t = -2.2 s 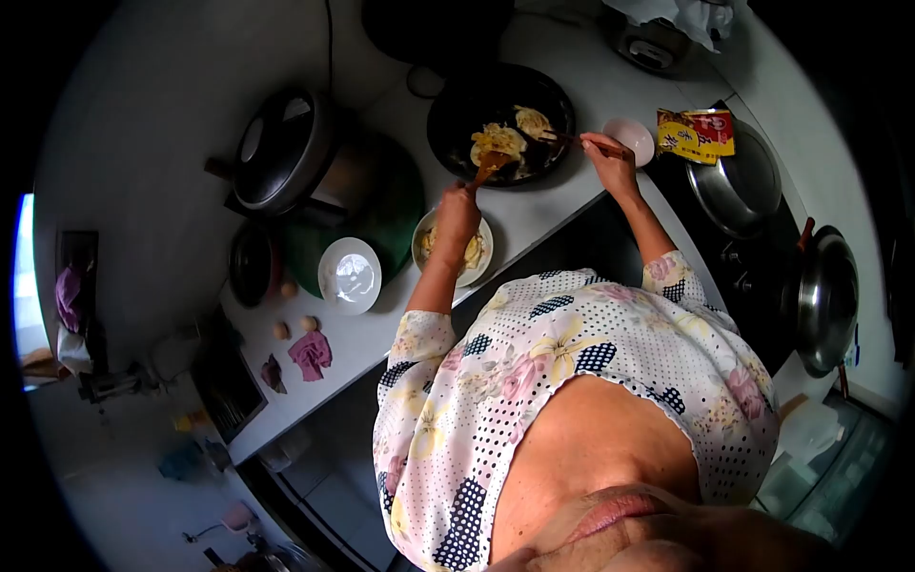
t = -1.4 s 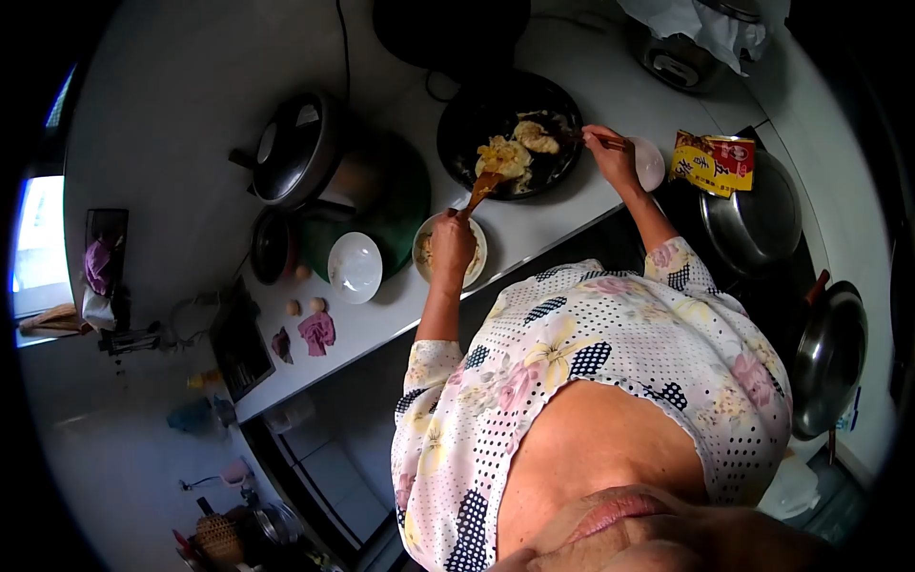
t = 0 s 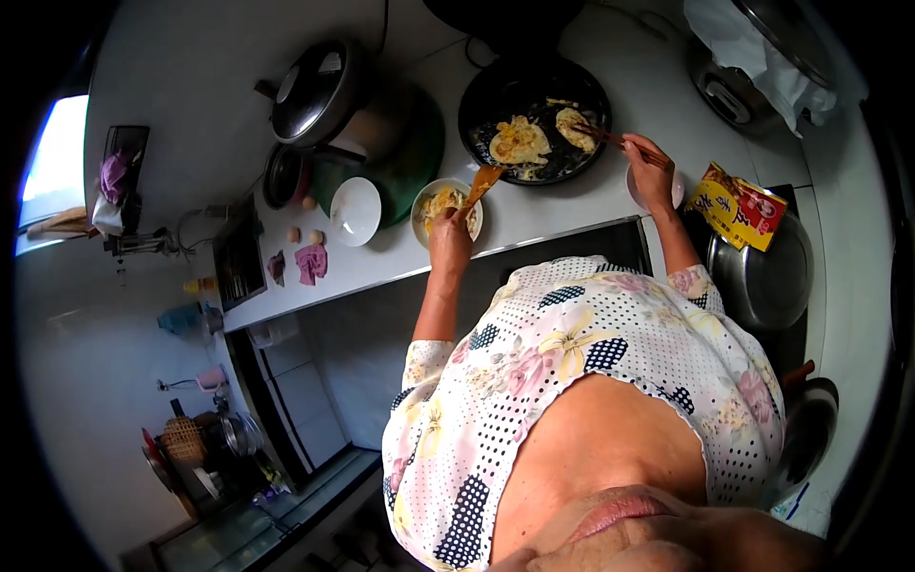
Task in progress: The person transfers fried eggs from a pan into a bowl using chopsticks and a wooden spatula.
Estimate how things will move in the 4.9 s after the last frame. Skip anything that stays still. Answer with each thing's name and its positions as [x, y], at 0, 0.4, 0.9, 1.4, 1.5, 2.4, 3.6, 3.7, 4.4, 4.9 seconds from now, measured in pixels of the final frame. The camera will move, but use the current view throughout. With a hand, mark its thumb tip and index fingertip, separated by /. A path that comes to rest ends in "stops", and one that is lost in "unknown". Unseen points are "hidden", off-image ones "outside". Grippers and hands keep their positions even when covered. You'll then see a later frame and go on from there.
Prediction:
wooden spatula: [478, 189] [502, 173] [516, 145] [548, 164] [545, 164] [553, 170] [552, 182] [551, 180] [541, 186] [580, 157]
pair of brown chopsticks: [612, 137] [584, 165] [629, 178] [640, 190] [643, 187] [640, 181] [658, 179] [660, 179] [654, 169] [666, 171]
small oval fried egg: [576, 129] [623, 147] [623, 147] [623, 147] [623, 147] [623, 147] [633, 157] [634, 156] [628, 152] [632, 161]
large ragged fried egg: [519, 142] [519, 142] [519, 142] [519, 142] [519, 142] [604, 161] [593, 164] [594, 165] [584, 163] [580, 164]
left hand: [462, 219]/[470, 204] [481, 203]/[490, 190] [494, 156]/[499, 152] [520, 169]/[531, 167] [515, 170]/[526, 167] [527, 185]/[541, 177] [525, 197]/[537, 190] [523, 198]/[534, 191] [514, 206]/[523, 198] [552, 173]/[566, 164]
right hand: [627, 144]/[626, 137] [594, 167]/[592, 160] [635, 175]/[633, 171] [644, 188]/[642, 182] [648, 186]/[646, 180] [645, 179]/[643, 174] [664, 181]/[663, 174] [666, 180]/[665, 174] [668, 169]/[664, 163] [672, 168]/[669, 162]

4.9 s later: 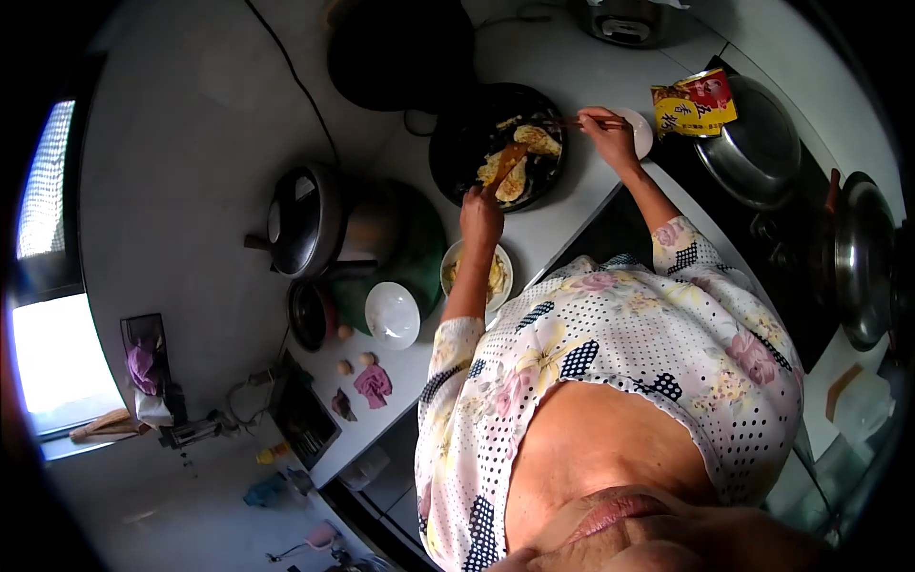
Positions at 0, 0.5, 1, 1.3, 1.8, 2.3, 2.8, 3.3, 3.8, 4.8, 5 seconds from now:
wooden spatula: [502, 169] [506, 162] [502, 163] [486, 164] [500, 160] [484, 166] [493, 175] [488, 184] [481, 178] [444, 237] [458, 236]
pair of brown chopsticks: [580, 122] [569, 129] [568, 126] [583, 120] [573, 128] [582, 124] [556, 131] [532, 129] [541, 118] [493, 149] [503, 153]
small oval fried egg: [538, 140] [534, 140] [533, 141] [534, 141] [527, 138] [522, 144] [511, 148] [498, 152] [491, 155] [546, 124] [546, 124]
large ragged fried egg: [503, 176] [495, 175] [495, 175] [499, 180] [503, 180] [491, 185] [461, 191] stops
left hand: [488, 200]/[495, 183] [495, 191]/[500, 173] [493, 192]/[496, 176] [474, 194]/[481, 178] [488, 181]/[497, 167] [469, 198]/[475, 184] [480, 209]/[489, 187] [480, 222]/[484, 202] [473, 216]/[477, 198] [449, 272]/[447, 259] [462, 272]/[460, 258]
right hand: [583, 115]/[578, 111] [573, 123]/[570, 119] [572, 124]/[570, 119] [586, 117]/[581, 111] [579, 130]/[575, 123] [588, 119]/[584, 115] [560, 128]/[557, 123] [539, 119]/[534, 115] [546, 111]/[540, 108] [493, 144]/[490, 141] [509, 143]/[506, 140]

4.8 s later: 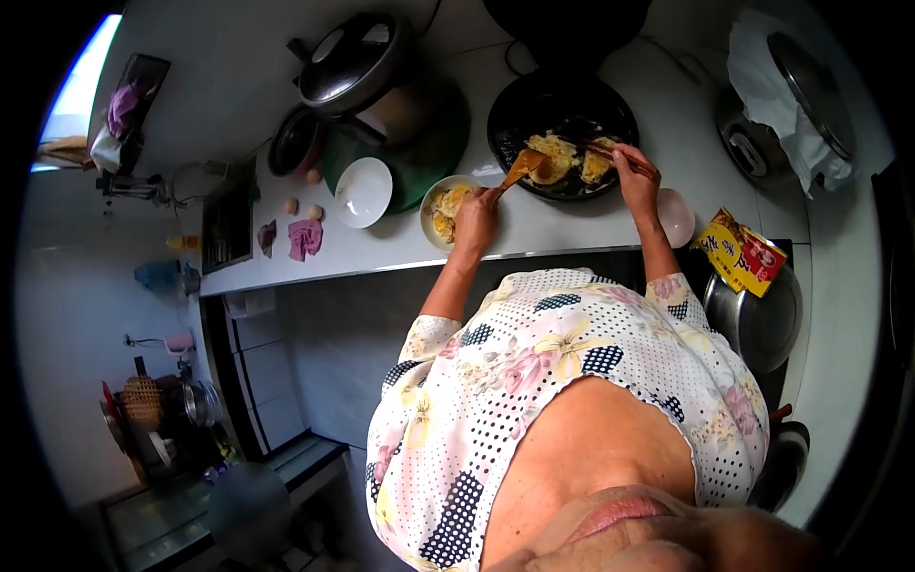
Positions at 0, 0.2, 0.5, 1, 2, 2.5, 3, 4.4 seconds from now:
wooden spatula: [515, 173] [527, 182] [556, 197] [521, 202] [493, 227] [521, 235] [522, 222] [505, 215]
pair of brown chopsticks: [612, 153] [618, 163] [645, 187] [650, 213] [590, 220] [596, 212] [594, 208] [602, 217]
round browned fried egg: [455, 202] [455, 202] [455, 202] [455, 202] [455, 202] [536, 195] [535, 191] [521, 195]
left hand: [495, 201]/[501, 190] [506, 210]/[513, 199] [528, 224]/[538, 210] [499, 236]/[505, 223] [465, 256]/[474, 243] [491, 257]/[504, 245] [493, 245]/[502, 235] [473, 238]/[477, 231]
right hand: [617, 151]/[615, 145] [631, 163]/[627, 157] [663, 190]/[658, 184] [665, 219]/[663, 213] [598, 218]/[595, 212] [603, 211]/[599, 206] [604, 203]/[599, 198] [610, 215]/[606, 210]

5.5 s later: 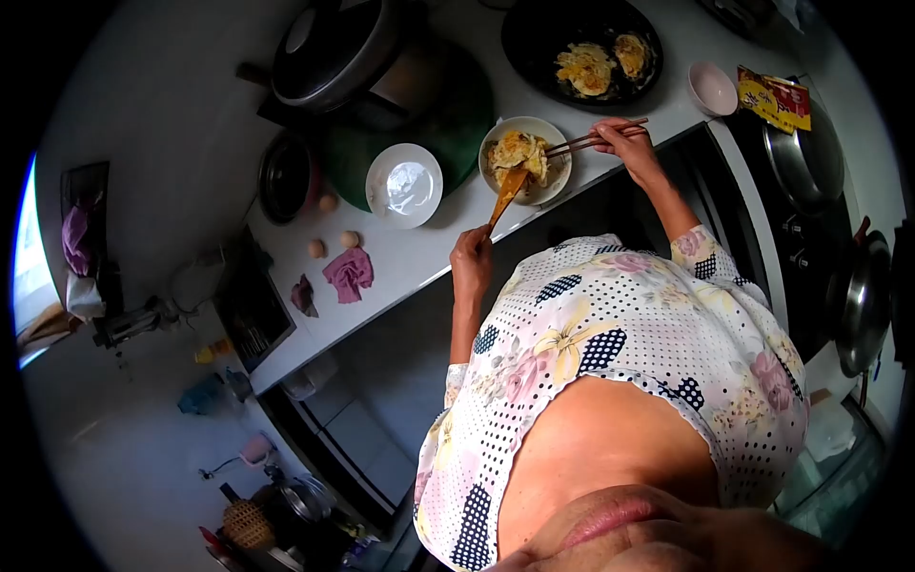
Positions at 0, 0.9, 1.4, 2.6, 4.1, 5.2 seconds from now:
wooden spatula: [503, 199] [511, 191] [488, 183] [491, 196] [508, 165] [523, 104]
pair of brown chopsticks: [589, 140] [586, 146] [567, 161] [570, 168] [629, 56] [612, 74]
round browned fried egg: [518, 152] [522, 147] [512, 141] [432, 166] stops
left hand: [487, 241]/[487, 227] [490, 224]/[492, 212] [469, 221]/[470, 208] [472, 238]/[472, 227] [507, 199]/[504, 185] [518, 134]/[516, 120]
right hand: [601, 126]/[595, 125] [594, 137]/[585, 136] [565, 161]/[561, 155] [575, 162]/[572, 159] [636, 43]/[626, 35] [645, 70]/[632, 63]

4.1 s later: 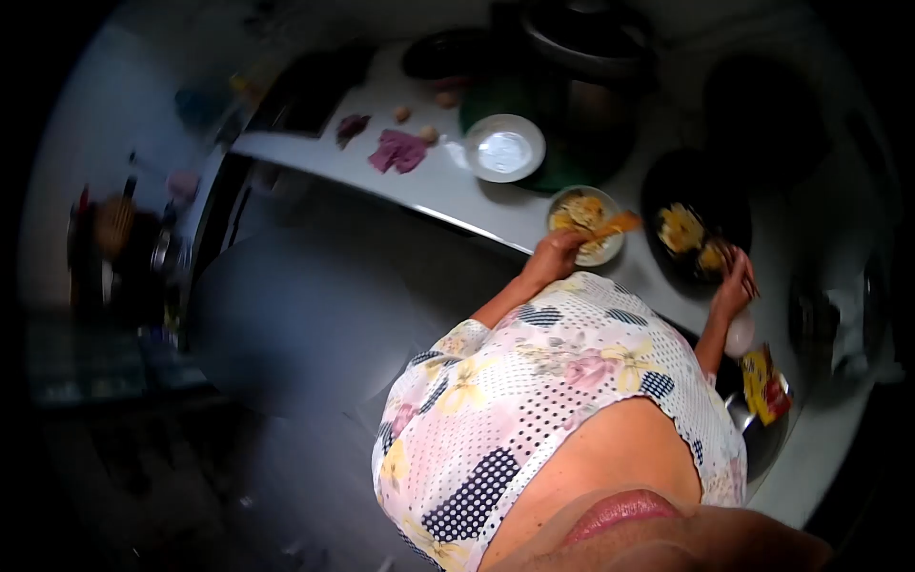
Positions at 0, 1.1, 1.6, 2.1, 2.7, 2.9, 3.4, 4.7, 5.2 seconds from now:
wooden spatula: [603, 230] [646, 209] [639, 195] [636, 193] [638, 194] [639, 187] [619, 171] [615, 172] [623, 172]
pair of brown chopsticks: [728, 259] [719, 258] [711, 238] [726, 256] [721, 267] [717, 247] [696, 236] [715, 254] [703, 239]
small oval fried egg: [712, 256] [712, 256] [712, 256] [681, 222] [687, 221] [692, 203] [669, 188] [685, 201] [684, 198]
large ragged fried egg: [679, 229] [679, 229] [643, 197] [647, 190] [650, 193] [650, 190] [655, 178] [655, 176] [663, 173]
left hand: [577, 247]/[586, 238] [623, 221]/[631, 212] [602, 211]/[615, 204] [602, 209]/[614, 200] [607, 201]/[621, 198] [609, 193]/[624, 191] [583, 173]/[606, 170] [582, 172]/[598, 174] [592, 169]/[606, 172]
right hand: [741, 258]/[739, 248] [737, 277]/[734, 266] [726, 248]/[721, 240] [741, 265]/[738, 257] [734, 274]/[732, 267] [726, 259]/[725, 253] [709, 243]/[708, 238] [728, 258]/[727, 251] [717, 249]/[716, 243]

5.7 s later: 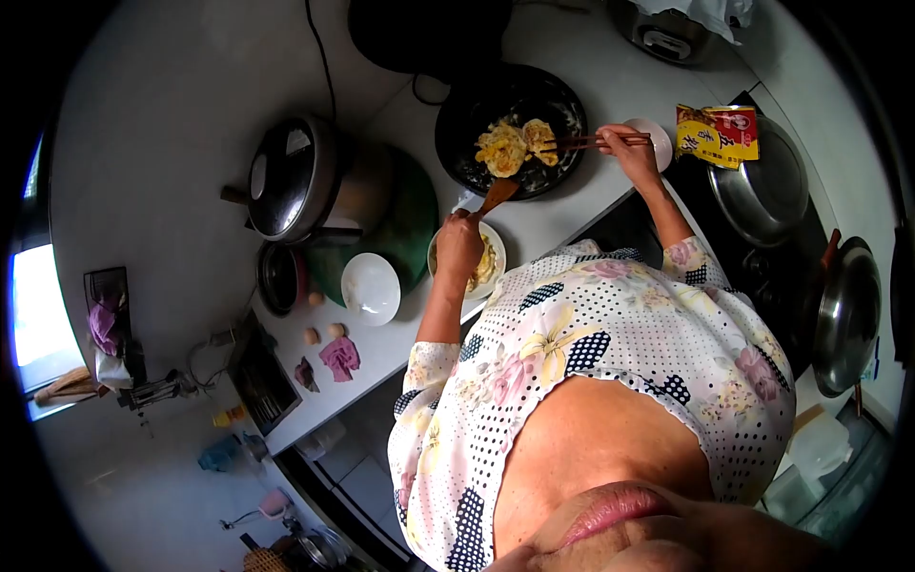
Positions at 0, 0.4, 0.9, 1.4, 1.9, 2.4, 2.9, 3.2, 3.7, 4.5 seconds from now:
wooden spatula: [492, 200] [488, 186] [527, 163] [538, 166] [526, 170] [520, 181] [464, 286] [453, 297] [492, 211] [500, 185]
pair of brown chopsticks: [592, 142] [591, 142] [600, 133] [609, 137] [598, 130] [613, 128] [561, 141] [548, 150] [573, 164] [592, 132]
small oval fried egg: [540, 142] [543, 143] [546, 141] [545, 142] [542, 145] [532, 152] [468, 248] [487, 251] stops
left hand: [471, 227]/[482, 213] [469, 218]/[479, 200] [508, 199]/[518, 176] [515, 205]/[528, 182] [506, 202]/[517, 184] [513, 208]/[518, 191] [470, 316]/[464, 297] [453, 335]/[451, 319] [479, 248]/[484, 226] [484, 213]/[490, 198]
right hand: [607, 130]/[600, 128] [606, 134]/[601, 133] [612, 125]/[607, 123] [619, 129]/[612, 127] [606, 126]/[601, 122] [620, 121]/[614, 117] [577, 126]/[568, 124] [560, 137]/[552, 135] [579, 153]/[572, 153] [595, 128]/[589, 123]

